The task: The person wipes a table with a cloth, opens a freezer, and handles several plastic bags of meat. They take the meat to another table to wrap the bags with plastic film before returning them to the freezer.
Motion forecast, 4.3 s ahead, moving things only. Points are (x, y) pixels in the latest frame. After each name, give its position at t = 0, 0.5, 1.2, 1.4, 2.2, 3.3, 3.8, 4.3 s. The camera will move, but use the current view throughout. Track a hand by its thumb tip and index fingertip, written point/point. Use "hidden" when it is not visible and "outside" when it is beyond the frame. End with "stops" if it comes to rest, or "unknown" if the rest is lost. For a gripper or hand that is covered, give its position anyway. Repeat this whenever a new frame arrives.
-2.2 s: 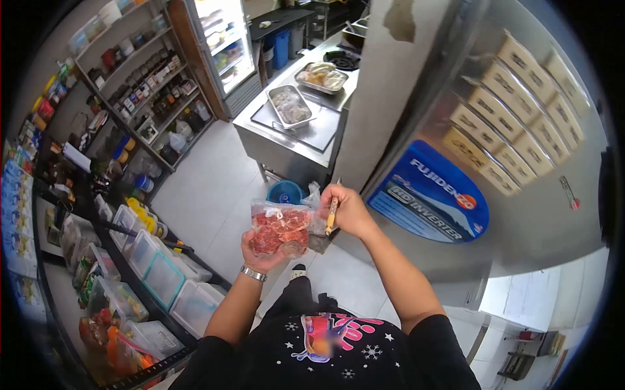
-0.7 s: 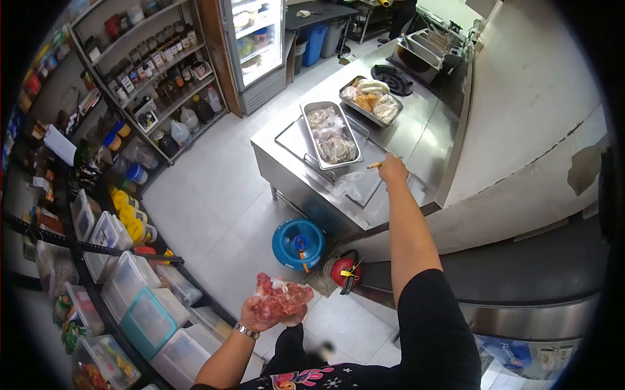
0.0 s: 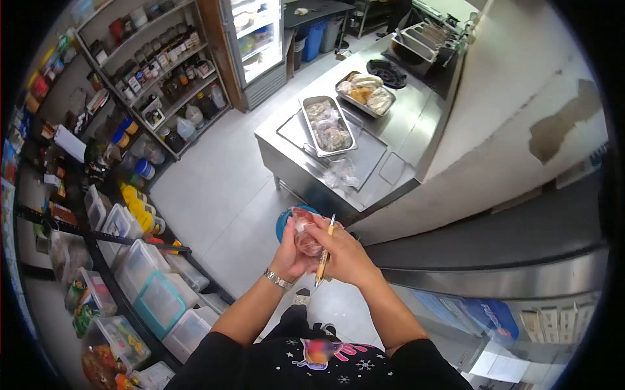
yellow marker pen: (324, 253) (404, 317) (454, 363) (458, 373) outside hidden hidden hidden
steel freezer door: (508, 317) (508, 317) (508, 317) (508, 317) (508, 317) (537, 326) (542, 335) outside
bag of red meat: (308, 233) (368, 295) (406, 377) (418, 385) outside (369, 367) (356, 324) (396, 338)
left hand: (289, 219)/(322, 220) (371, 322)/(359, 269) (399, 369)/(420, 366) outside/(420, 376) outside/(401, 361) (361, 362)/(386, 342) (349, 311)/(369, 296) (405, 324)/(414, 318)
right hand: (313, 262)/(311, 226) (377, 314)/(390, 283) (435, 362)/(425, 354) (444, 369)/(434, 362) outside/(420, 376) unknown

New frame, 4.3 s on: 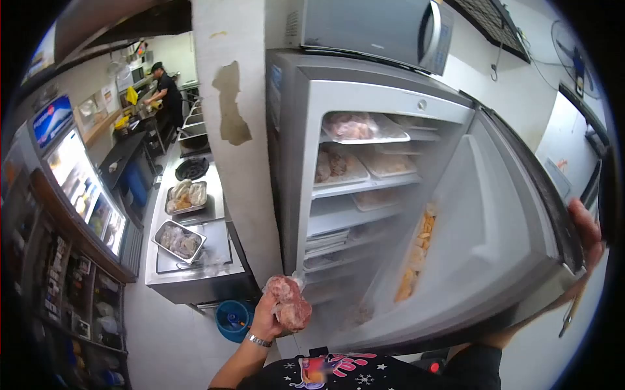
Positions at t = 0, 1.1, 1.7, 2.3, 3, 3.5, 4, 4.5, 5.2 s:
yellow marker pen: (572, 310) (442, 199) (392, 137) (420, 223) (420, 242) (436, 236) (460, 187) (455, 178) (454, 186)
steel freezer door: (474, 234) (504, 214) stops
bag of red meat: (288, 301) (393, 227) (373, 233) (389, 216) (396, 242) (414, 232) (440, 170) (435, 164) (431, 172)
bag of red meat: hidden (426, 178) (390, 126) stops
bag of red meat: hidden (402, 196) (376, 209) (377, 207) (382, 231) (402, 124) (393, 126) (386, 125) (386, 125)
bag of red meat: hidden hidden hidden hidden hidden (408, 234) (434, 171) (430, 166) (416, 162)
left hand: (275, 289)/(285, 282) (386, 192)/(393, 192) (365, 214)/(363, 201) (382, 224)/(359, 202) (389, 247)/(377, 230) (402, 143)/(416, 134) (393, 146)/(408, 131) (409, 176)/(430, 148) (420, 184)/(423, 154)
right hand: (588, 253)/(578, 224) (424, 188)/(434, 162) (389, 129)/(401, 126) (401, 220)/(396, 203) (404, 236)/(398, 228) (426, 228)/(419, 218) (456, 170)/(449, 162) (450, 163)/(443, 154) (444, 169)/(430, 164)

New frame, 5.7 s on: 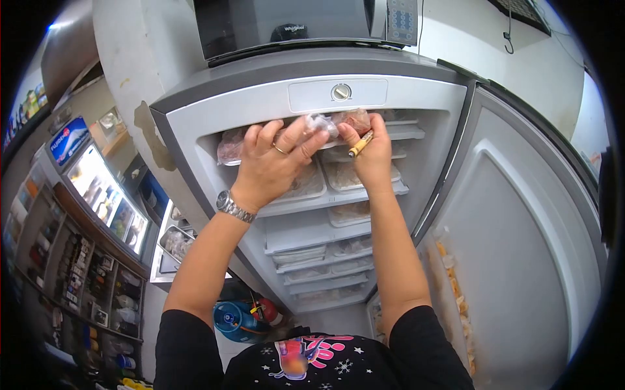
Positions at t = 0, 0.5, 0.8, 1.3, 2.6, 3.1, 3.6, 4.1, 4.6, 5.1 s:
yellow marker pen: (361, 143) (360, 148) (356, 146) (321, 148) hidden outside outside outside hidden hidden
steel freezer door: (508, 244) (508, 244) (508, 244) (508, 244) (494, 294) (475, 300) (380, 236) (332, 205) (331, 191) (324, 190)
bag of red meat: (353, 123) (342, 127) (336, 126) (320, 127) (292, 125) (292, 125) hidden hidden hidden hidden
bag of red meat: (308, 129) (297, 127) (296, 128) (293, 128) hidden hidden hidden hidden hidden hidden
white tray of bagged meat: (273, 146) (273, 146) (273, 146) (274, 142) (273, 126) (272, 122) hidden hidden hidden hidden
left hand: (301, 155)/(325, 139) (319, 161)/(320, 139) (308, 164)/(300, 129) (299, 161)/(307, 138) (281, 187)/(284, 153) (247, 335)/(252, 323) (294, 388)/(300, 361) (275, 332)/(264, 314) (276, 309)/(252, 294) (299, 316)/(290, 316)
right hand: (340, 126)/(355, 123) (340, 134)/(351, 125) (336, 133)/(345, 121) (310, 134)/(323, 126) unknown

